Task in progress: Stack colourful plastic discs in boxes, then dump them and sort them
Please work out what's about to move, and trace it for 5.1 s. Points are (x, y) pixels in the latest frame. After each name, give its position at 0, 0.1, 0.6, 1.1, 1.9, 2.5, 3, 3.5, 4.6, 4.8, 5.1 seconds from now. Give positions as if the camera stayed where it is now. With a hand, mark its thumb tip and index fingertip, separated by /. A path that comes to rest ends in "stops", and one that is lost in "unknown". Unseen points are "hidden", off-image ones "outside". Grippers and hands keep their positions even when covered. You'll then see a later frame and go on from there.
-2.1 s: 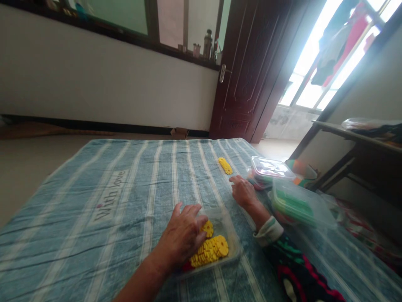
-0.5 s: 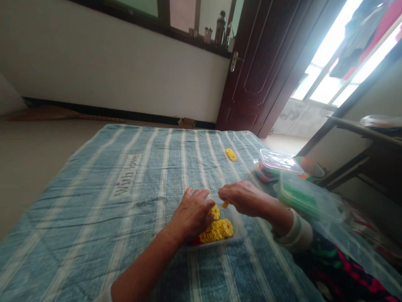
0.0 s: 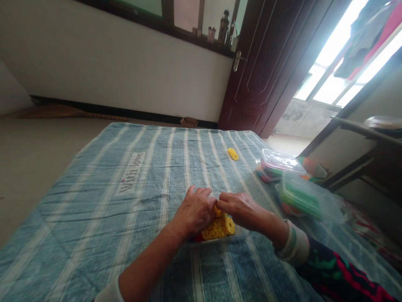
yellow plastic disc: (217, 210) (217, 209) (219, 208) (227, 209) hidden hidden hidden hidden hidden hidden hidden
left hand: (214, 210)/(215, 207) (214, 210)/(215, 206) (215, 210)/(217, 206) (213, 213)/(216, 205) (197, 199)/(192, 192) (195, 205)/(193, 197) (195, 206)/(194, 199) (194, 203)/(191, 196) (191, 200)/(189, 193) (178, 194)/(180, 190) (171, 199)/(176, 193)
right hand: (225, 206)/(221, 211) (227, 206)/(222, 210) (226, 210)/(223, 211) (247, 203)/(241, 204) (242, 203)/(236, 203) (242, 206)/(236, 206) stops

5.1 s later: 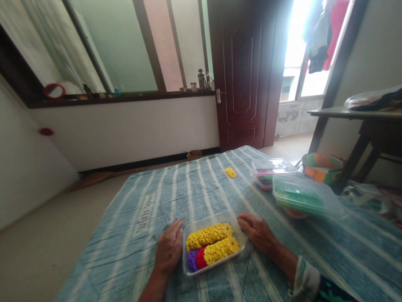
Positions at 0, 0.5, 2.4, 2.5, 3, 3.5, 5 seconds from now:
left hand: (180, 229)/(185, 223) (176, 231)/(167, 228) (47, 279)/(33, 281) (59, 274)/(50, 277) (117, 264)/(114, 259) (120, 246)/(114, 241) (195, 216)/(199, 220)
right hand: (239, 220)/(236, 226) (239, 223)/(237, 227) (242, 231)/(240, 229) (242, 232)/(239, 229) (244, 234)/(241, 231) (244, 234)/(242, 230) (236, 216)/(236, 217)

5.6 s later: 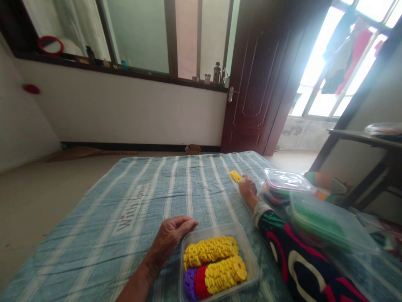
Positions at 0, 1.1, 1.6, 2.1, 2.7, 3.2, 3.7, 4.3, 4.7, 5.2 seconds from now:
yellow plastic disc: (238, 179) (239, 179) (234, 189) (233, 189) (229, 209) (231, 242) (231, 242) (233, 245) (237, 249) (236, 251)
right hand: (242, 182)/(242, 177) (238, 180)/(241, 178) (233, 190)/(235, 188) (234, 190)/(233, 191) (233, 210)/(230, 213) (237, 247)/(240, 252) (235, 245)/(238, 248) (239, 240)/(237, 248) (242, 244)/(238, 250) (238, 249)/(238, 252)

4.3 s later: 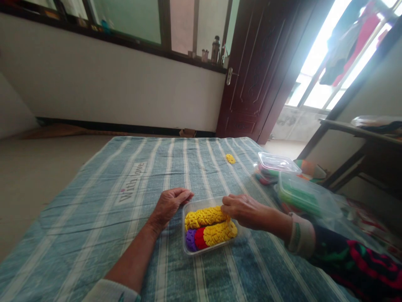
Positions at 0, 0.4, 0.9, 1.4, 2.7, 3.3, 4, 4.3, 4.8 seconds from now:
left hand: (192, 192)/(194, 196) (192, 192)/(194, 196) (193, 192)/(194, 196) (189, 190)/(190, 193) (247, 257)/(242, 232) (239, 251)/(240, 237) (240, 253)/(240, 238) (223, 218)/(227, 222) (226, 220)/(233, 219)
right hand: (230, 210)/(228, 216) (233, 213)/(229, 217) (229, 216)/(229, 219) (230, 212)/(229, 216) (228, 213)/(228, 214) (225, 213)/(225, 214) (225, 213)/(224, 213) (228, 207)/(224, 211) (227, 207)/(218, 200)

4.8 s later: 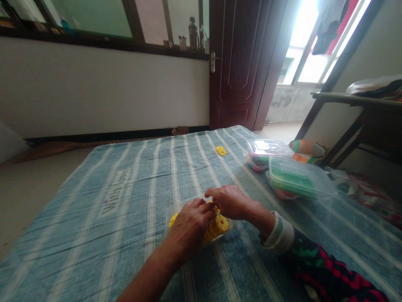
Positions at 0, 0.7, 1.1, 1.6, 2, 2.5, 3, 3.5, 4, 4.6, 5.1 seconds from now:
yellow plastic disc: (222, 153) (222, 153) (222, 153) (222, 153) (222, 153) (222, 153) (222, 153) (219, 152) (219, 156) (213, 210) (214, 209)
left hand: (214, 219)/(221, 216) (211, 220)/(221, 216) (209, 219)/(220, 215) (209, 218)/(220, 214) (210, 219)/(220, 213) (210, 218)/(218, 216) (211, 219)/(214, 220) (212, 220)/(212, 220) (212, 220)/(214, 219) (210, 220)/(215, 217) (212, 219)/(217, 216)
right hand: (215, 205)/(205, 199) (213, 206)/(203, 199) (213, 206)/(208, 204) (213, 207)/(208, 206) (213, 207)/(208, 205) (213, 207)/(207, 205) (222, 160)/(218, 158) (222, 153)/(220, 150) (223, 156)/(220, 155) (217, 202)/(216, 209) (219, 203)/(215, 210)

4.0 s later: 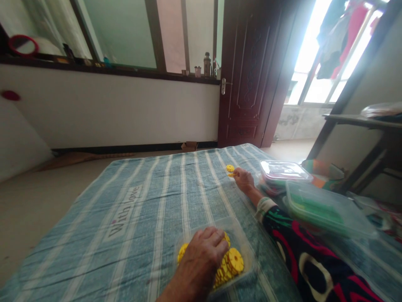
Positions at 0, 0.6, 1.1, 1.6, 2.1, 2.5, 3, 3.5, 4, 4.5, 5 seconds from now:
yellow plastic disc: (232, 174) (229, 241) (230, 240) (230, 236) (229, 234) (230, 234) (231, 234) (232, 238) stops
left hand: (227, 252)/(230, 252) (225, 252)/(231, 249) (228, 252)/(232, 248) (226, 250)/(232, 249) (225, 251)/(230, 249) (226, 251)/(234, 246) (225, 250)/(233, 244) (199, 229)/(206, 223) (190, 262)/(197, 239) (193, 264)/(201, 251) (195, 263)/(201, 249)
right hand: (236, 175)/(233, 174) (233, 231)/(232, 239) (235, 232)/(231, 240) (234, 236)/(231, 232) (232, 237)/(233, 237) (232, 237)/(233, 236) (232, 241)/(233, 235) (233, 243)/(233, 235) stops

